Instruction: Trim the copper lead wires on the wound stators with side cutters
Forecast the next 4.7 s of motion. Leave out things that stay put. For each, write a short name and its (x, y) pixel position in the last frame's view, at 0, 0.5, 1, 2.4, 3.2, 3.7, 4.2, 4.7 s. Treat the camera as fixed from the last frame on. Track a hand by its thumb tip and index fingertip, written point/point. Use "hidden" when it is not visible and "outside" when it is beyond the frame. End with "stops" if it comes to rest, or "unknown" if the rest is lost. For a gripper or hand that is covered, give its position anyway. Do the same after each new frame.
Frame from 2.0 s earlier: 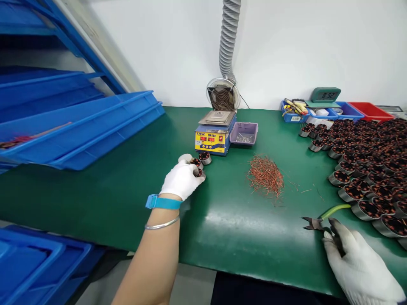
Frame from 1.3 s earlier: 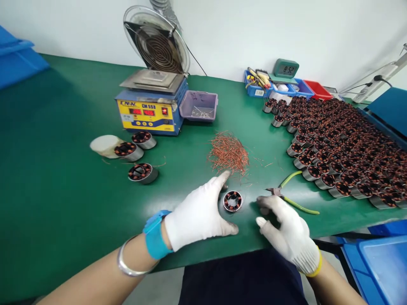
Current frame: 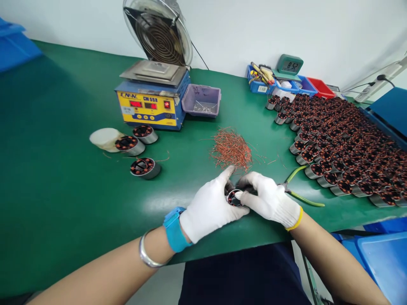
copper-wound stator: (234, 198) (231, 199) (230, 202) (230, 205) (232, 208) (230, 208) (231, 209) (233, 212)
left hand: (243, 208)/(234, 166) (237, 210)/(232, 164) (234, 212)/(231, 166) (237, 215)/(239, 195) (234, 212)/(240, 207) (233, 212)/(240, 205) (234, 212)/(239, 206) (235, 212)/(239, 209)
right hand: (242, 190)/(242, 188) (236, 193)/(238, 187) (239, 194)/(239, 195) (245, 214)/(248, 197) (241, 222)/(246, 223) (242, 213)/(247, 213) (245, 212)/(251, 220) (247, 210)/(255, 223)

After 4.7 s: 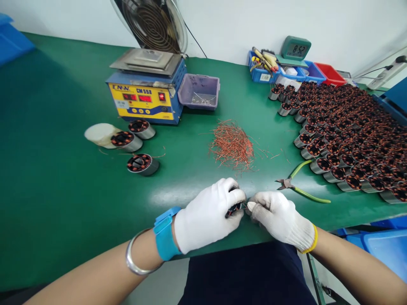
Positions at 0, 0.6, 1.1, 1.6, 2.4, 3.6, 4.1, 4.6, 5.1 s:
copper-wound stator: (234, 208) (237, 207) (239, 208) (235, 207) (246, 223) (242, 214) (238, 216) (231, 221) (233, 201)
left hand: (236, 208)/(240, 205) (239, 206)/(244, 205) (240, 207)/(244, 207) (234, 220)/(241, 185) (230, 229)/(230, 216) (238, 216)/(250, 204) (241, 229)/(247, 217) (243, 196)/(238, 223) (240, 184)/(239, 203)
right hand: (249, 206)/(256, 220) (268, 223)/(267, 230) (244, 217)/(251, 218) (244, 210)/(248, 218) (262, 224)/(261, 232) (256, 214)/(259, 222) (256, 224)/(260, 198) (254, 215)/(251, 211) (252, 211)/(249, 209)

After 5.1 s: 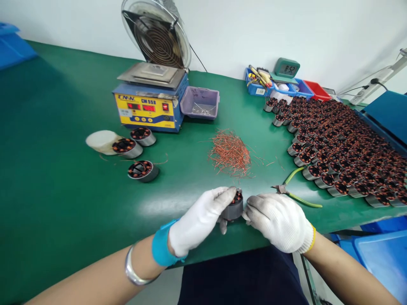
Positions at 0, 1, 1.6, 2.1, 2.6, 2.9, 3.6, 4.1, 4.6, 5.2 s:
copper-wound stator: (232, 206) (224, 188) (233, 205) (235, 208) (228, 217) stops
green-handled side cutters: (289, 189) (289, 189) (289, 189) (290, 189) (271, 194) (269, 195) (260, 193) (257, 195) (255, 196) (275, 185)
left hand: (239, 188)/(237, 208) (239, 190)/(232, 182) (246, 216)/(235, 193) (244, 219)/(237, 202) (237, 206)/(232, 202) (236, 201)/(234, 206) (235, 199)/(238, 200) (237, 199)/(239, 202) (236, 199)/(237, 204) (212, 227)/(245, 208)
right hand: (250, 215)/(247, 213) (255, 213)/(254, 204) (280, 204)/(277, 190) (300, 201)/(300, 195) (281, 230)/(288, 183) (289, 215)/(282, 193) (275, 198)/(262, 180) (276, 202)/(262, 182) (271, 204)/(259, 187) (275, 201)/(280, 182)

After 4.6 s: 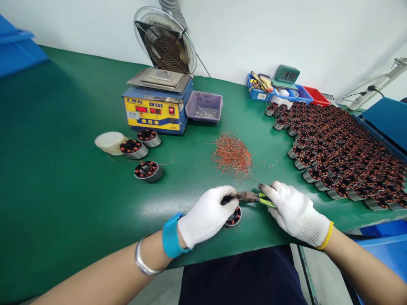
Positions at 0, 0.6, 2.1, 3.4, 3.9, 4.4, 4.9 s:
copper-wound stator: (232, 215) (232, 218) (236, 218) (240, 218) (242, 224) stops
green-handled side cutters: (257, 197) (276, 187) (283, 181) stops
left hand: (239, 200)/(240, 204) (215, 226)/(248, 208) (231, 222)/(244, 184) (230, 186)/(225, 189) (228, 183)/(220, 198) (215, 176)/(214, 177) (223, 180)/(219, 179)
right hand: (272, 206)/(260, 188) (276, 203)/(281, 183) (261, 200)/(253, 187) (238, 233)/(236, 205) (241, 238)/(235, 213) (238, 241)/(232, 214) (240, 235)/(234, 213)

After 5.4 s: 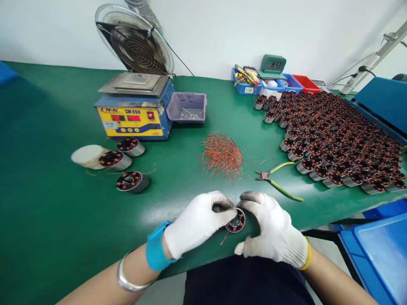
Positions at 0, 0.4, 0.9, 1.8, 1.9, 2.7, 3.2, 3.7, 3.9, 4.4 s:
green-handled side cutters: (273, 178) (273, 178) (273, 178) (266, 179) (269, 181) (262, 196) (253, 200) (258, 196) (257, 189) (240, 192)
left hand: (236, 211)/(233, 215) (227, 187)/(222, 187) (231, 193)/(227, 199) (231, 207)/(232, 185) (230, 206)/(235, 192) (233, 203)/(235, 183) (233, 202)/(235, 183) (233, 202)/(235, 182) (232, 202)/(234, 181) (230, 204)/(232, 177)
right hand: (232, 257)/(238, 206) (229, 235)/(235, 209) (225, 236)/(229, 209) (278, 207)/(284, 169) (284, 205)/(283, 171) (275, 200)/(264, 181) (267, 201)/(258, 185) (270, 192)/(270, 187) (266, 192)/(261, 175) (260, 181)/(246, 176)

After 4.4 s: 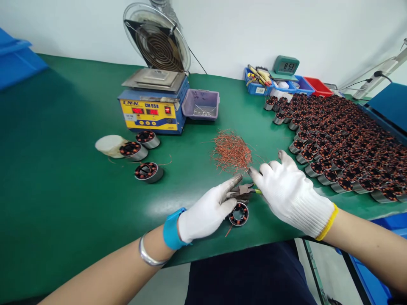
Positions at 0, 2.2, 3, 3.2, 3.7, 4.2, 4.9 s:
copper-wound stator: (238, 213) outside hidden hidden hidden hidden hidden
copper-wound stator: (149, 172) hidden (240, 206) stops
green-handled side cutters: (251, 190) (284, 187) stops
right hand: (270, 181)/(255, 175) (386, 198)/outside (247, 230)/(255, 202) (243, 214)/(252, 206) (257, 214)/(260, 203) (261, 204)/(263, 200) (250, 209)/(250, 191)

